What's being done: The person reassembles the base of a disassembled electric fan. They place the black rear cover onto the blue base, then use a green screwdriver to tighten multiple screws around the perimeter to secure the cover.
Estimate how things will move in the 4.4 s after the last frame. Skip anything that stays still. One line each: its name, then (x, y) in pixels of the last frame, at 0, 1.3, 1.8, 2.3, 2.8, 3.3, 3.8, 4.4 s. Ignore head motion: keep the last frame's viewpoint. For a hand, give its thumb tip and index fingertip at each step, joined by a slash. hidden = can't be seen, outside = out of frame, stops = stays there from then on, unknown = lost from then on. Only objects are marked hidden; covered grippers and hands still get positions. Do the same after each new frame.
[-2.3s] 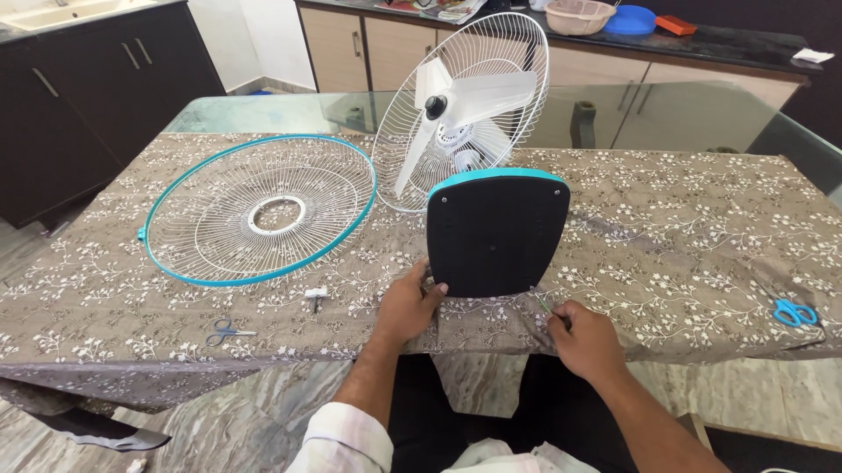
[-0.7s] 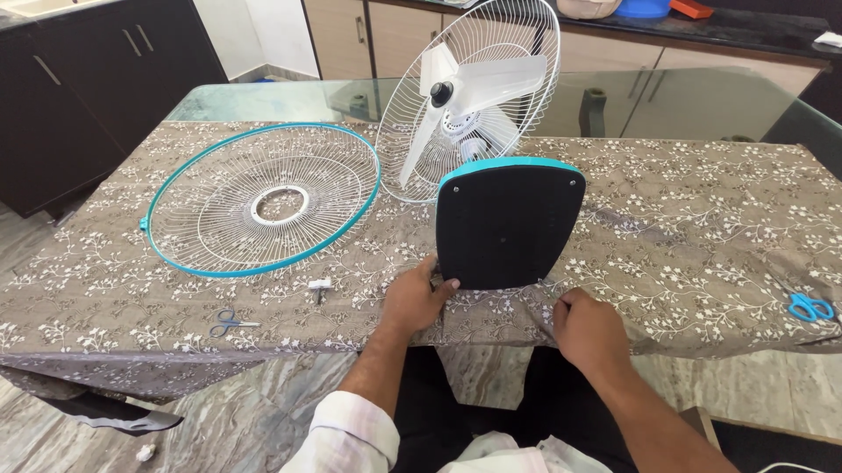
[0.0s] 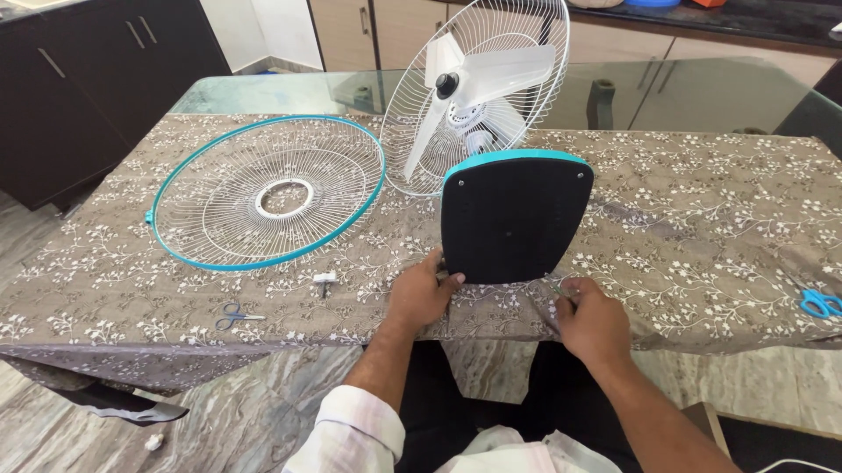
green screwdriver: (568, 298) (559, 300) (564, 299) (563, 317) (566, 309) (564, 294) (570, 310) (568, 309)

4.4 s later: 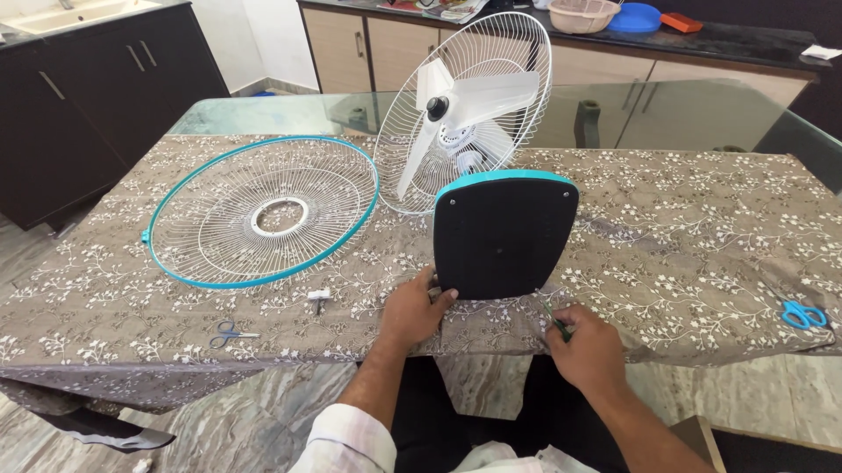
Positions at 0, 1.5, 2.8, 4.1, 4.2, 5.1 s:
green screwdriver: (558, 325) (559, 315) (554, 321) (582, 231) (580, 236) (598, 233)
left hand: (454, 293)/(440, 268) (452, 290)/(439, 265) (454, 292)/(439, 267) (539, 231)/(542, 169) (544, 237)/(543, 177) (537, 235)/(559, 174)
right hand: (550, 328)/(557, 316) (556, 311)/(552, 305) (556, 310)/(553, 308) (576, 246)/(583, 227) (572, 245)/(578, 228) (589, 238)/(594, 217)

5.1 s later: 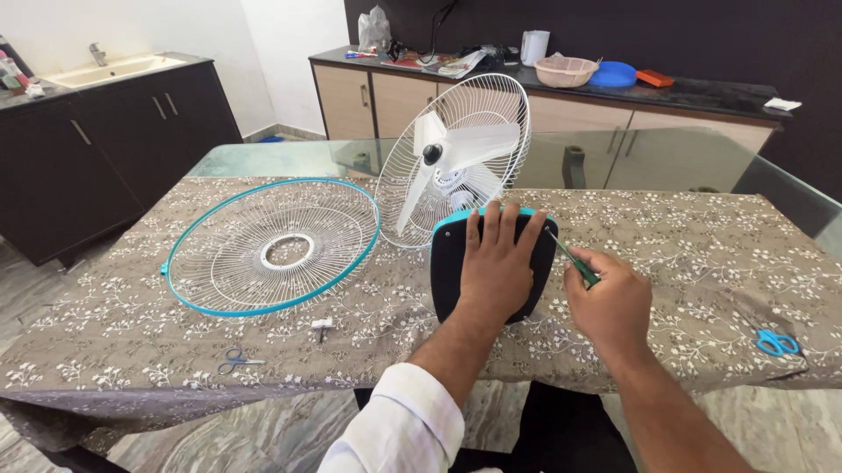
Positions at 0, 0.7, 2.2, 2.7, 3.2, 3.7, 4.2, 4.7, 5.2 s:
green screwdriver: (576, 261) (577, 259) (551, 261) (515, 268) (467, 289) (447, 281) (443, 276) (449, 276) (451, 275)
left hand: (523, 264)/(539, 209) (525, 264)/(539, 208) (536, 267)/(536, 209) (503, 292)/(493, 270) (472, 317)/(479, 310) (457, 295)/(452, 275) (451, 291)/(451, 273) (455, 291)/(458, 272) (450, 279)/(467, 271)
right hand: (569, 266)/(572, 247) (564, 259)/(568, 241) (557, 250)/(543, 251) (517, 277)/(506, 268) (461, 289)/(465, 288) (467, 262)/(462, 203) (469, 260)/(467, 204) stops

